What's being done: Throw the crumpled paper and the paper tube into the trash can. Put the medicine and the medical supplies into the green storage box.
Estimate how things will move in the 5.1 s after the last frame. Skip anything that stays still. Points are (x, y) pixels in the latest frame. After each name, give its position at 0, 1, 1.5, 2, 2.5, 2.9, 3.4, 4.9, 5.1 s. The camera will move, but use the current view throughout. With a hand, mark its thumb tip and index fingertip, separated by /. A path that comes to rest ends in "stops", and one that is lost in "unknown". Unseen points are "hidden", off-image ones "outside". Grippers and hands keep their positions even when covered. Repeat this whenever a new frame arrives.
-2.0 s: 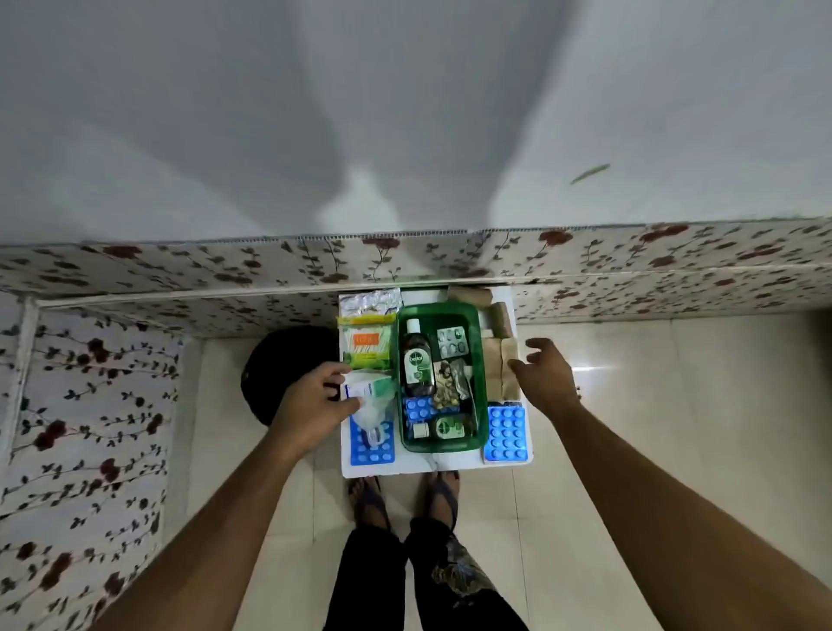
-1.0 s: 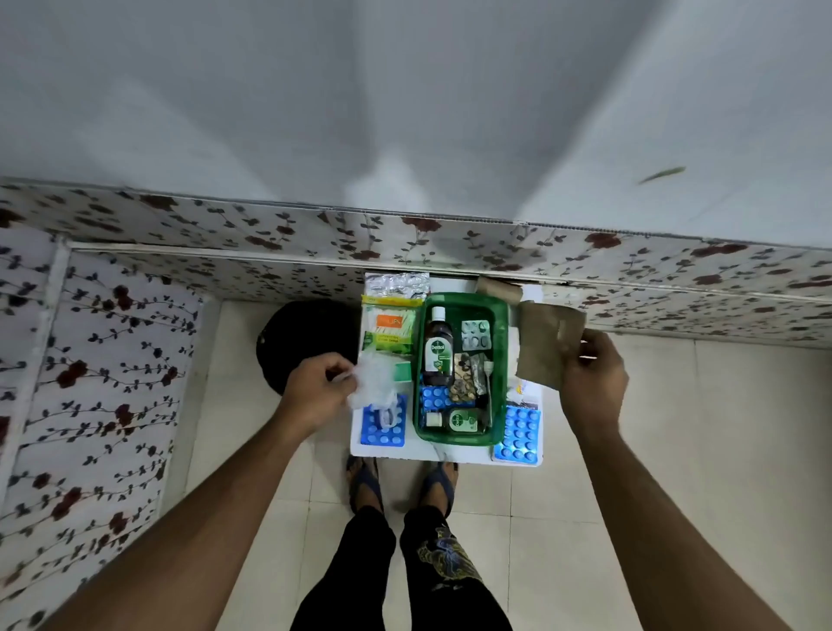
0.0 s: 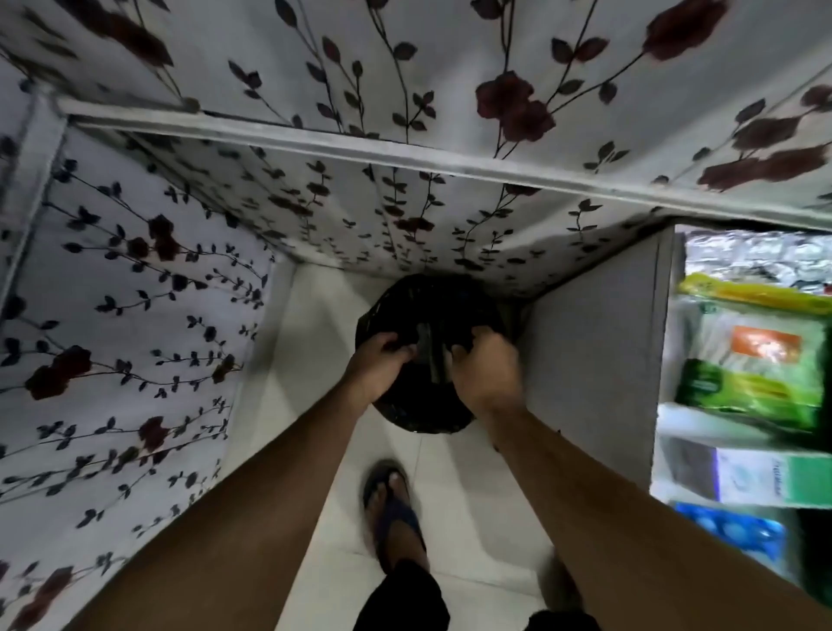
white and green medicine carton: (761, 476) (761, 476) (771, 476) outside outside outside outside stops
left hand: (417, 348)/(403, 338) (830, 547)/(802, 454) (778, 524)/(767, 443) outside outside outside outside outside outside
right hand: (458, 342)/(467, 344) outside outside outside outside outside outside outside outside

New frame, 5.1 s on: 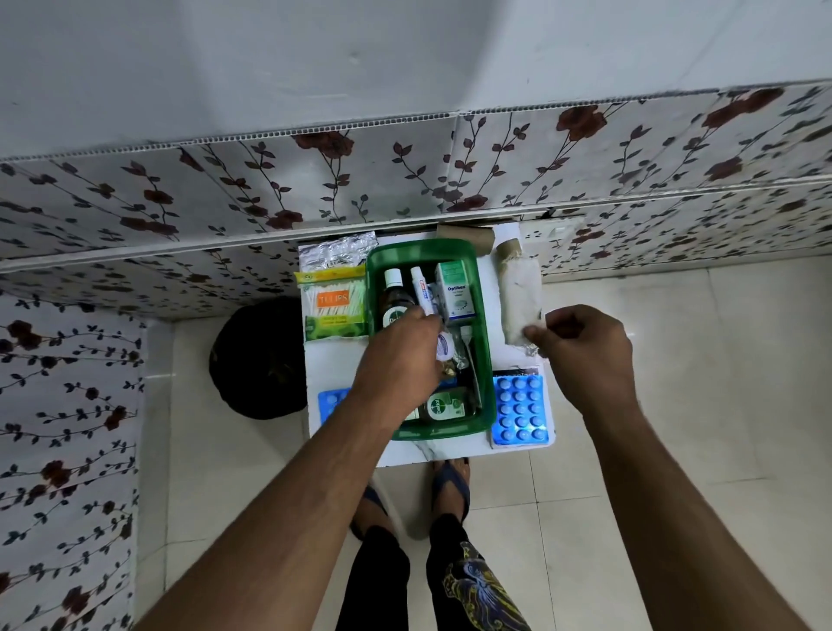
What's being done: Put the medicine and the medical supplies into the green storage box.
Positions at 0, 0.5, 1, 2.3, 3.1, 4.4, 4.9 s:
white gauze roll: (521, 301) (403, 299) (382, 291) stops
blue pill blister pack: (333, 405) (333, 405) (333, 405) (445, 382) stops
brown bandage roll: (510, 250) (510, 250) (510, 250) (528, 296) (418, 276) (426, 276) (426, 276)
Tulips cotton swab packet: (334, 303) (334, 303) (334, 303) (334, 303) (334, 303) (332, 315) (352, 282)
left hand: (439, 364)/(439, 330) (335, 333)/(334, 316) (329, 378)/(322, 359) (437, 377)/(440, 350) (334, 337)/(343, 323) (338, 314)/(312, 330) (352, 292)/(307, 240)
right hand: (527, 324)/(543, 325) (415, 318)/(428, 320) (466, 278)/(467, 276) (531, 301)/(533, 292) (423, 293)/(429, 299) (524, 406)/(549, 387) (529, 403)/(550, 402)

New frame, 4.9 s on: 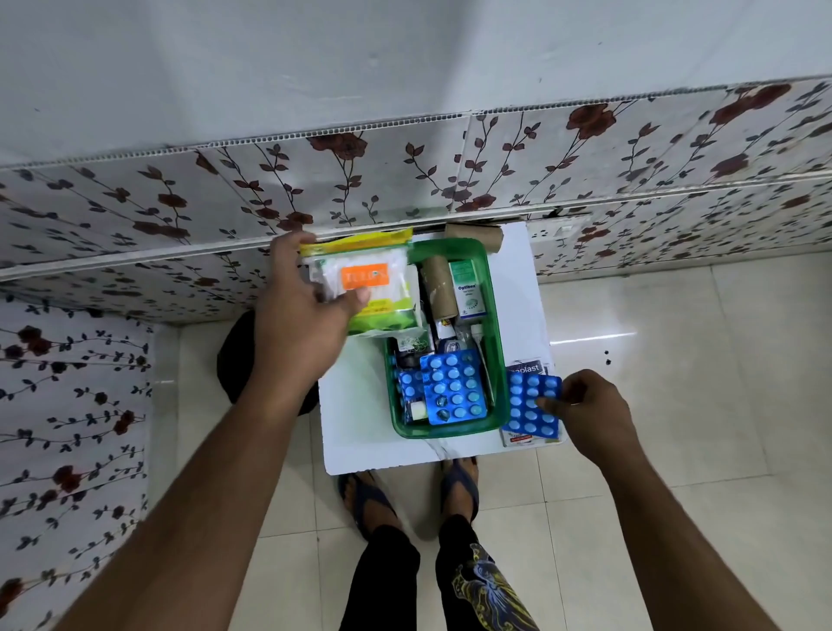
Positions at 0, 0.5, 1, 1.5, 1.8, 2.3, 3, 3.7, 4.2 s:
Tulips cotton swab packet: (365, 282) (460, 387) (443, 384) stops
blue pill blister pack: (532, 405) (561, 334) (463, 307) (414, 304) (430, 301) stops
silver foil pill strip: (346, 256) (346, 256) (346, 256) (346, 256) (346, 256) (363, 261) (389, 271) (414, 296) (411, 296)
brown bandage roll: (473, 235) (473, 235) (473, 235) (473, 235) (473, 235) (471, 236) (520, 255) (465, 279) (469, 283)
left hand: (366, 292)/(321, 241) (435, 390)/(430, 349) (382, 337)/(400, 311) (347, 333)/(357, 317) (337, 305)/(341, 286) (352, 280)/(344, 252) (384, 282)/(364, 216) (414, 331)/(396, 270) (412, 316)/(395, 271)
right hand: (541, 401)/(561, 399) (573, 332)/(584, 323) (479, 302)/(485, 290) (427, 306)/(439, 270) (475, 248)/(478, 238) (473, 228)/(475, 219) (527, 260)/(528, 254) (464, 284)/(479, 280) (529, 301)/(539, 313)

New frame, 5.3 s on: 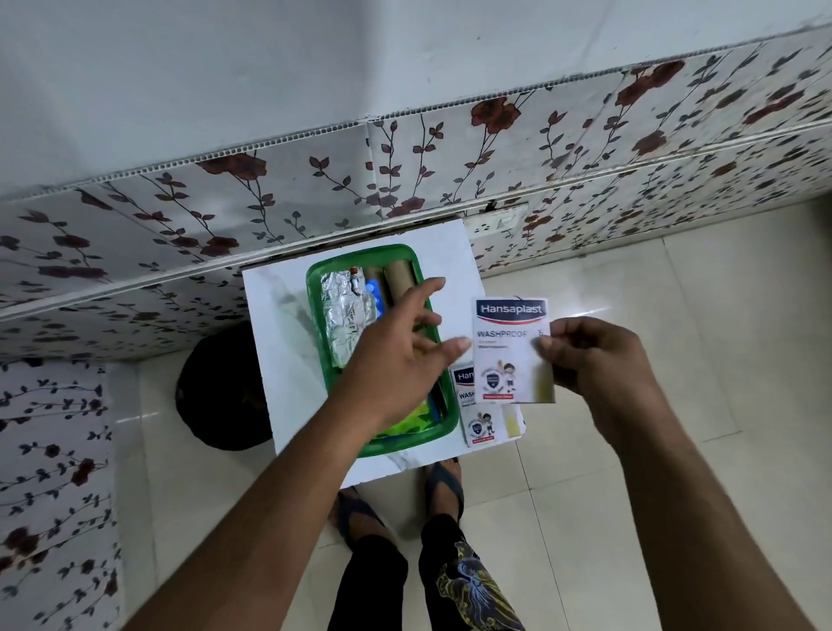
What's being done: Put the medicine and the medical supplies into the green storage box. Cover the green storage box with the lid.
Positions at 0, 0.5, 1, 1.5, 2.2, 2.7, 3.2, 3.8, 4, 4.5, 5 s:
Hansaplast plaster pack: (512, 350) (355, 310) (356, 313) (356, 310) (356, 310) (356, 310) (356, 310) hidden hidden hidden hidden
Hansaplast plaster pack: (486, 414) (486, 414) (487, 397) (397, 374) (375, 393) (375, 393) (375, 393) hidden hidden hidden hidden
green plastic storage box: (382, 350) (382, 350) (382, 350) (382, 350) (379, 350) (419, 329) (366, 346) (351, 351) stops
green lid with yellow label: hidden hidden hidden hidden hidden (357, 357) (250, 354) (324, 340) (340, 345) (357, 346) (365, 354)
left hand: (460, 346)/(448, 281) (351, 313)/(332, 258) (361, 332)/(329, 288) (306, 334)/(298, 307) (315, 374)/(326, 359) (352, 366)/(342, 370) (254, 351)/(232, 378) (349, 319)/(335, 315) (303, 312)/(285, 299) (308, 291)/(292, 283) (296, 257)/(316, 282)
right hand: (525, 346)/(527, 342) (484, 395)/(514, 364) (498, 389)/(504, 379) (416, 354)/(414, 352) (432, 364)/(442, 351) (491, 354)/(481, 353) (429, 366)/(429, 364) (443, 339)/(425, 339) (404, 334)/(404, 319) (407, 290)/(415, 281) (393, 245)/(378, 265)

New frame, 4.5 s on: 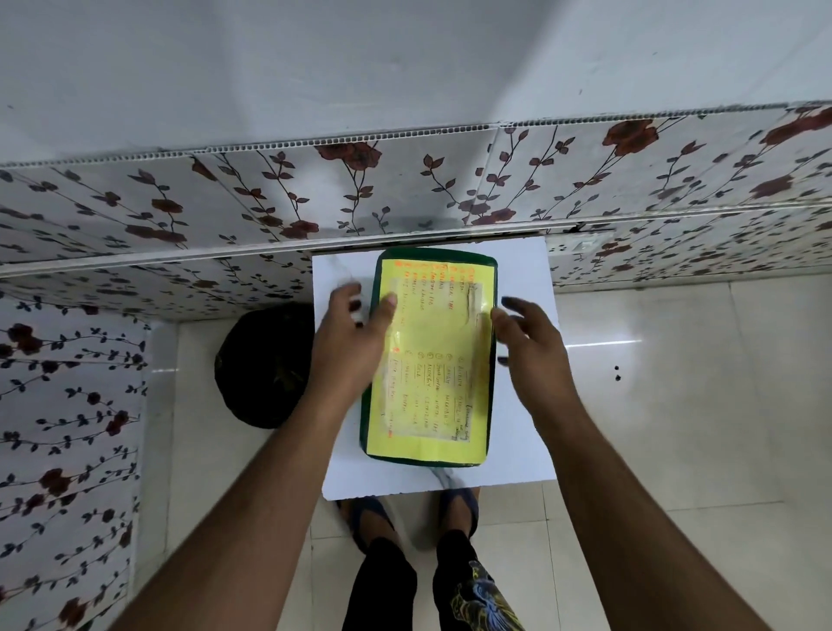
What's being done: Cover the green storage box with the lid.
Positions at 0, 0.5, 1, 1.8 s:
left hand: (394, 293)/(373, 281) (383, 255)/(395, 282) (385, 252)/(389, 282) (409, 462)/(394, 401)
right hand: (494, 308)/(497, 298) (483, 257)/(463, 276) (483, 256)/(468, 278) (468, 468)/(482, 383)

